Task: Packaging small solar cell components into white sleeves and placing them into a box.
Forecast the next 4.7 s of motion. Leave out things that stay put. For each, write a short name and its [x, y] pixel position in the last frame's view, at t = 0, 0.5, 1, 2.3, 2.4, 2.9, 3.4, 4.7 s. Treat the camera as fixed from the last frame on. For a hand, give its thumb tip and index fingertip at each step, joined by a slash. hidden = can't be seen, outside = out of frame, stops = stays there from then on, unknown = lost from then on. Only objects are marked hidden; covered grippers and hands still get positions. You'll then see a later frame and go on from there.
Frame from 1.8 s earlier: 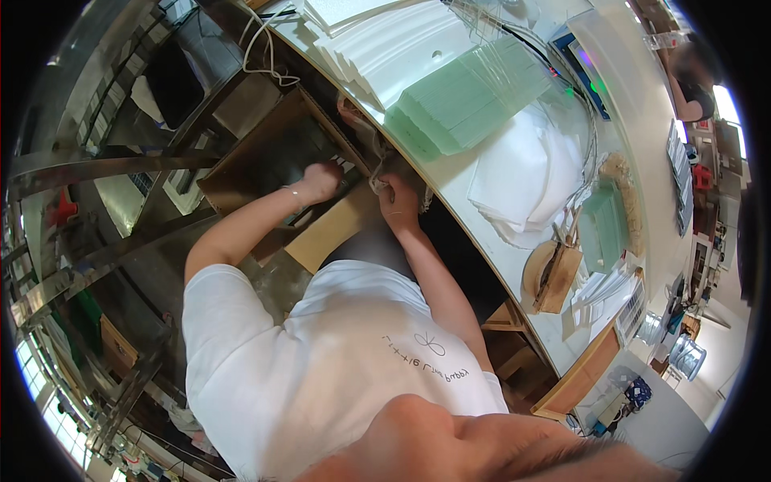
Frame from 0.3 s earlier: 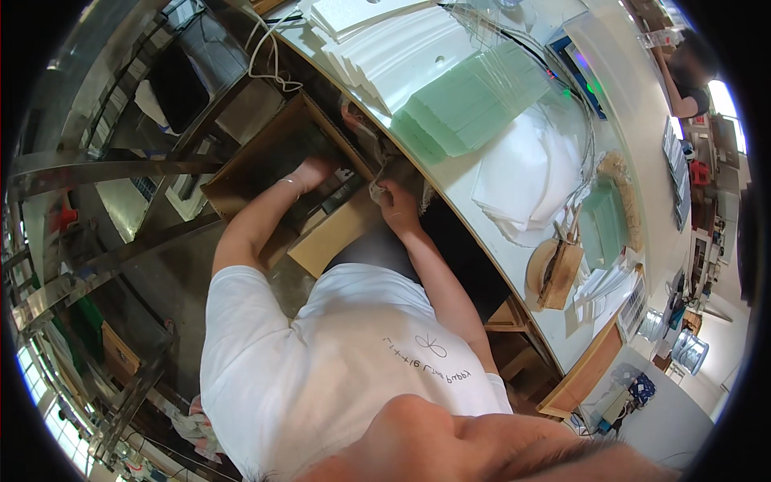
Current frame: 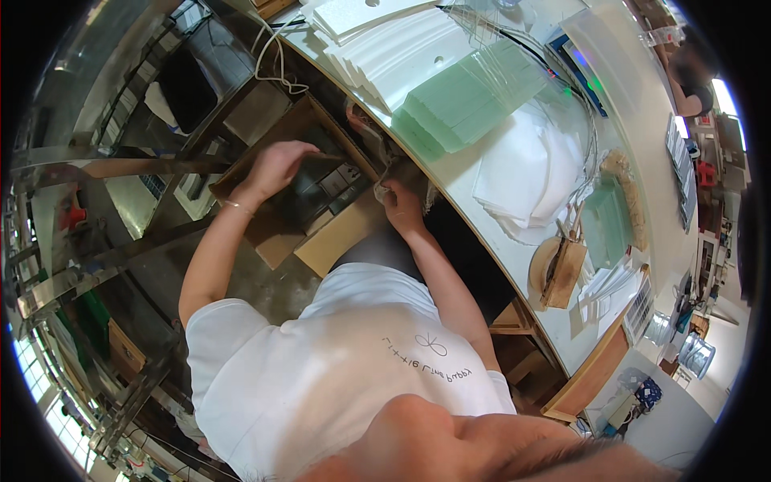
left hand: [298, 160]/[315, 150] [372, 156]/[385, 144] [344, 176]/[346, 173] [321, 183]/[326, 177] [310, 179]/[315, 171] [364, 157]/[365, 136] [331, 205]/[330, 200] [341, 193]/[346, 167]
right hand: [387, 194]/[384, 185] [387, 195]/[384, 185] [384, 196]/[381, 187] [383, 198]/[381, 187] [381, 200]/[379, 188] [378, 206]/[373, 192] [389, 199]/[388, 195] [368, 202]/[373, 189]

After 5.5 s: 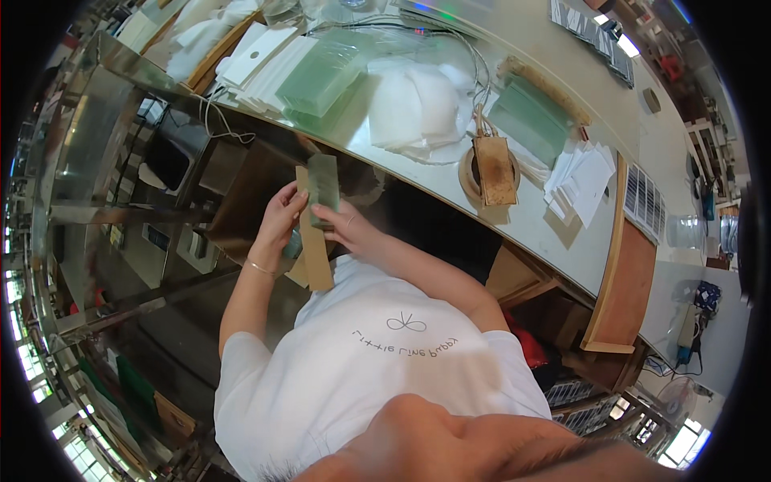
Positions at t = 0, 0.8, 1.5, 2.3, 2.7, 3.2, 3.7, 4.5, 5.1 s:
stack of green glass panes: [323, 189] [382, 215] [498, 131] [516, 95] [529, 152] [567, 168] [597, 194] [591, 200] [580, 192]
clear plastic wrap band: hidden hidden [511, 122] [551, 100] [577, 139] [599, 181] [627, 212] [602, 199] [531, 229]
left hand: [303, 192]/[309, 182] [315, 223]/[333, 198] [504, 102]/[509, 72] [525, 74]/[513, 27] [559, 226]/[542, 93] [590, 189]/[566, 97] [619, 239]/[606, 135] [597, 225]/[605, 165] [479, 157]/[439, 154]
right hand: [315, 210]/[307, 204] [394, 269]/[406, 226] [541, 174]/[496, 150] [549, 145]/[578, 129] [551, 172]/[581, 170] [575, 213]/[612, 217] [582, 242]/[601, 252] [581, 246]/[616, 234] [606, 235]/[604, 214]

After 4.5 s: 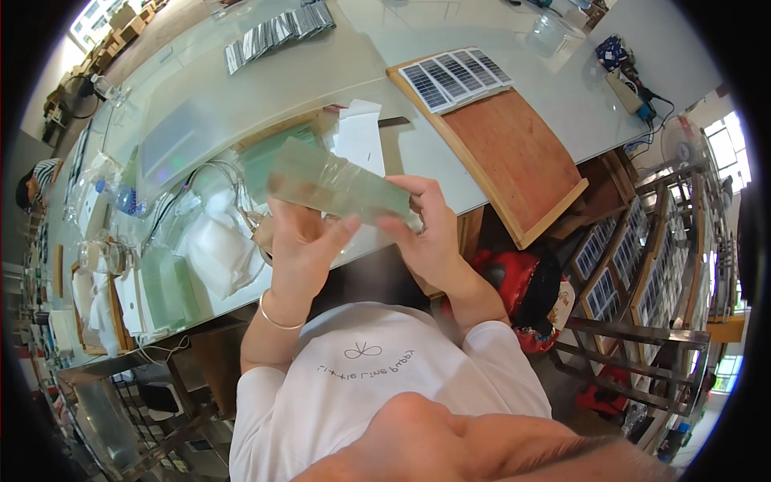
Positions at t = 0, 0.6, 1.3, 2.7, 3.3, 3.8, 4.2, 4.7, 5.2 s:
stack of green glass panes: [341, 187] [330, 191] [286, 174] [297, 182] stops
clear plastic wrap band: [335, 184] [273, 302] [192, 351] hidden hidden hidden hidden hidden hidden
clear glass pane: hidden hidden hidden hidden hidden [281, 240] [283, 241] [221, 244] [133, 239]
translucent white film sheet: hidden hidden hidden hidden [211, 255] [164, 248] [219, 245] stops
left hand: [345, 213]/[305, 162] [186, 330]/[187, 334] [164, 419]/[168, 426] [239, 308]/[231, 296] [203, 251]/[199, 245] [145, 267]/[144, 259] [245, 266]/[241, 254] stops
right hand: [369, 227]/[390, 179] [370, 200]/[366, 177] [309, 173]/[309, 150] [301, 158]/[286, 143] [280, 214]/[255, 187] [284, 224]/[271, 200] [285, 224]/[273, 194] [219, 201]/[215, 176] [148, 206]/[137, 201]

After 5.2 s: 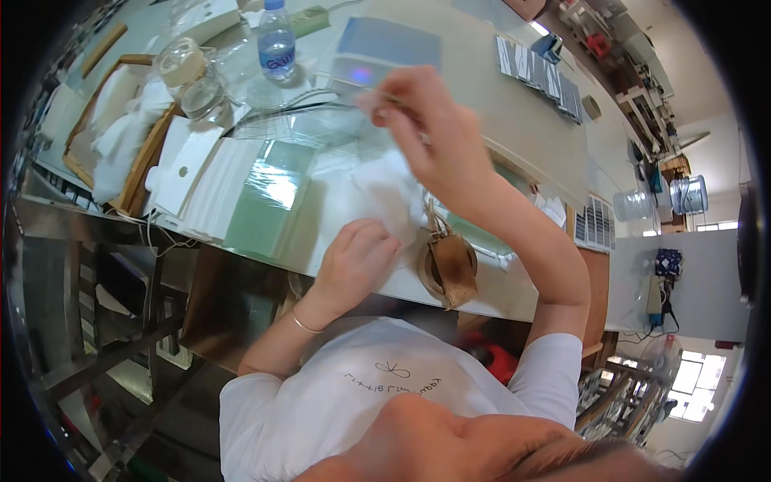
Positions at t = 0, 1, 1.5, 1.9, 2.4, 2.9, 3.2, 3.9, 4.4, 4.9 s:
clear glass pane: [316, 118] [278, 118] hidden hidden hidden hidden hidden hidden hidden hidden
clear glass pane: hidden hidden [305, 122] [475, 277] [460, 279] [475, 289] [475, 289] [475, 289] [475, 289] hidden
translucent white film sheet: [376, 207] [371, 209] [374, 209] [372, 210] [356, 170] [403, 175] [524, 139] [426, 233] [416, 225] [460, 293]
left hand: [390, 254]/[397, 244] [389, 253]/[395, 245] [381, 253]/[392, 243] [377, 243]/[390, 236] [309, 147]/[313, 122] [378, 156]/[386, 139] [385, 216]/[395, 184] [440, 267]/[428, 232] [432, 259]/[422, 227] [362, 192]/[384, 169]
right hand: [389, 111]/[386, 90] [344, 148]/[341, 138] [360, 146]/[354, 138] [486, 257]/[485, 210] [466, 264]/[476, 233] [412, 204]/[429, 185] [499, 165]/[509, 145] [437, 271]/[442, 247] [438, 260]/[439, 248] [474, 292]/[482, 248]

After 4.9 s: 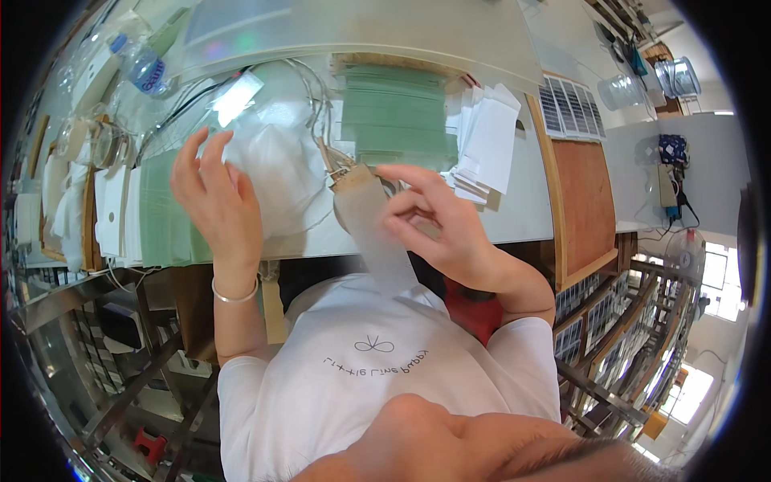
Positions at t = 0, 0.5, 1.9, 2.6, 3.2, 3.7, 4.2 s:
translucent white film sheet: [377, 237] [385, 227] [377, 218] stops
pile of solar cell strips: outside outside outside outside outside outside [451, 16]
left hand: [232, 169]/[232, 138] [381, 276]/[396, 274] [343, 271]/[351, 270] [320, 252]/[329, 248] [320, 248]/[330, 243] [322, 241]/[329, 239] [322, 241]/[330, 236]
right hand: [392, 233]/[381, 176] [380, 181]/[374, 152] [438, 94]/[448, 71] outside outside outside [402, 9]/outside

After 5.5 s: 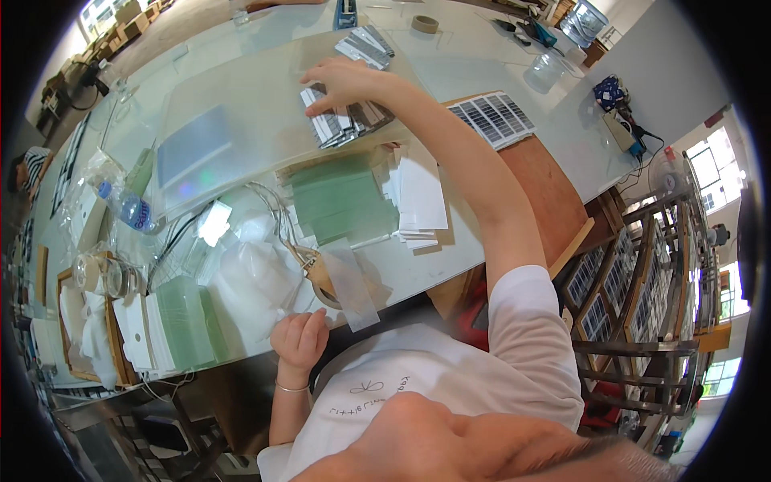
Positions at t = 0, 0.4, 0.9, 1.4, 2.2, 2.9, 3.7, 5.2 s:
single solar cell strip: [319, 114] [331, 157] [356, 245] [352, 276] [349, 277] [347, 278] [347, 279] [340, 282]
left hand: [315, 317]/[321, 311] [342, 337]/[343, 338] [361, 332]/[361, 329] [356, 341]/[362, 340] [362, 326]/[366, 320] [357, 326]/[364, 320] stops
right hand: [310, 110]/[309, 82] [294, 48]/[295, 37] [353, 219]/[341, 194] [343, 251]/[331, 233] [344, 244]/[338, 229] [341, 250]/[338, 238] [344, 249]/[337, 239] [417, 174]/[419, 148]

